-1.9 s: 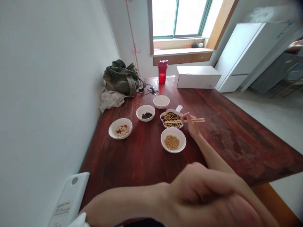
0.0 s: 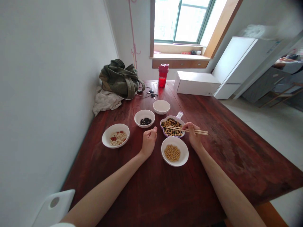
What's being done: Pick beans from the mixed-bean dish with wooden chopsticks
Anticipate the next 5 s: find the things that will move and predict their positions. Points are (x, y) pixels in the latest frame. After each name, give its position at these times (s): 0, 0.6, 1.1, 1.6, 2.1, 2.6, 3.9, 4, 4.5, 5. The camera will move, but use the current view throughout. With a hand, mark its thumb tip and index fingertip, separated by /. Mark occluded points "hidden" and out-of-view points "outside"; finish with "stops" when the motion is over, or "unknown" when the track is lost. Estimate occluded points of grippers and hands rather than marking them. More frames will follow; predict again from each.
pair of wooden chopsticks: (187, 130) (194, 132) (191, 129) (188, 130) (188, 130) (190, 131) (192, 130) (193, 130) (192, 134) (198, 129)
right hand: (190, 123)/(183, 130) (198, 120)/(195, 131) (196, 120)/(189, 128) (192, 122)/(185, 130) (194, 122)/(186, 130) (196, 122)/(186, 130) (203, 119)/(194, 130) (204, 118)/(196, 131) (200, 120)/(193, 135) (209, 118)/(197, 131)

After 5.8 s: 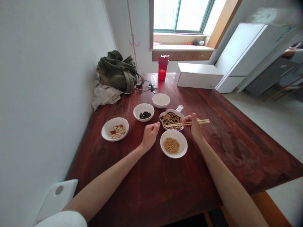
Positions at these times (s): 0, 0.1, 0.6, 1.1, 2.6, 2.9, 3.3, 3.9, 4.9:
pair of wooden chopsticks: (188, 124) (189, 123) (192, 123) (197, 121) (191, 123) (192, 122) (194, 125) (190, 123) (191, 123)
right hand: (194, 114)/(184, 124) (195, 114)/(185, 124) (206, 110)/(195, 123) (209, 109)/(197, 122) (201, 111)/(190, 123) (204, 110)/(192, 122) (209, 109)/(197, 124) (199, 113)/(188, 124) (199, 113)/(188, 123)

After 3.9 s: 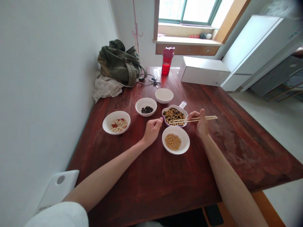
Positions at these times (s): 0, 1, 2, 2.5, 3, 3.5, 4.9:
left hand: (163, 117)/(157, 129) (162, 118)/(156, 129) (163, 118)/(157, 129) (162, 118)/(157, 129) (166, 121)/(160, 131) (169, 128)/(159, 132) (170, 128)/(160, 132)
right hand: (203, 109)/(191, 120) (203, 109)/(191, 120) (202, 109)/(193, 120) (215, 106)/(202, 122) (210, 108)/(195, 118) (206, 110)/(192, 120) (206, 110)/(191, 120)

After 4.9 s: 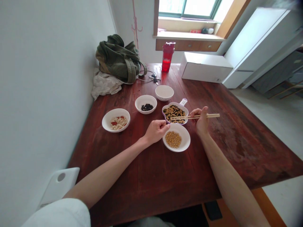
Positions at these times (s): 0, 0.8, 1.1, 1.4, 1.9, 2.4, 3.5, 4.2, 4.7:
pair of wooden chopsticks: (195, 117) (196, 116) (198, 119) (199, 116) (196, 116) (195, 117) (198, 119) (194, 119) (202, 116)
right hand: (207, 108)/(192, 118) (209, 106)/(196, 116) (215, 104)/(201, 119) (215, 105)/(200, 117) (206, 108)/(192, 117) (202, 108)/(191, 119) (206, 112)/(192, 122) (198, 112)/(188, 121) (218, 106)/(201, 117)

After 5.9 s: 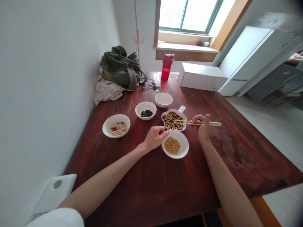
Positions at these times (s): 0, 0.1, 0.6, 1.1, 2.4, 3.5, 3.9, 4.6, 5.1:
right hand: (209, 115)/(194, 123) (208, 115)/(194, 123) (206, 115)/(193, 123) (205, 115)/(192, 123) (213, 113)/(199, 121) (208, 114)/(194, 122) (215, 113)/(201, 122) (212, 112)/(198, 122) (207, 114)/(193, 123)

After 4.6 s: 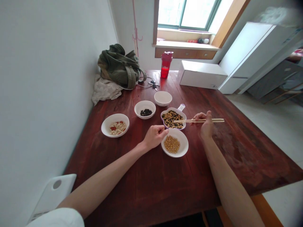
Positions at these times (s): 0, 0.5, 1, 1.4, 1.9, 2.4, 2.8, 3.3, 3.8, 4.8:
right hand: (211, 111)/(198, 121) (206, 112)/(193, 121) (203, 114)/(191, 123) (208, 114)/(194, 123) (207, 116)/(193, 126) (205, 115)/(192, 124) (202, 115)/(190, 124) (207, 115)/(192, 124) (204, 116)/(192, 126) (202, 115)/(190, 124)

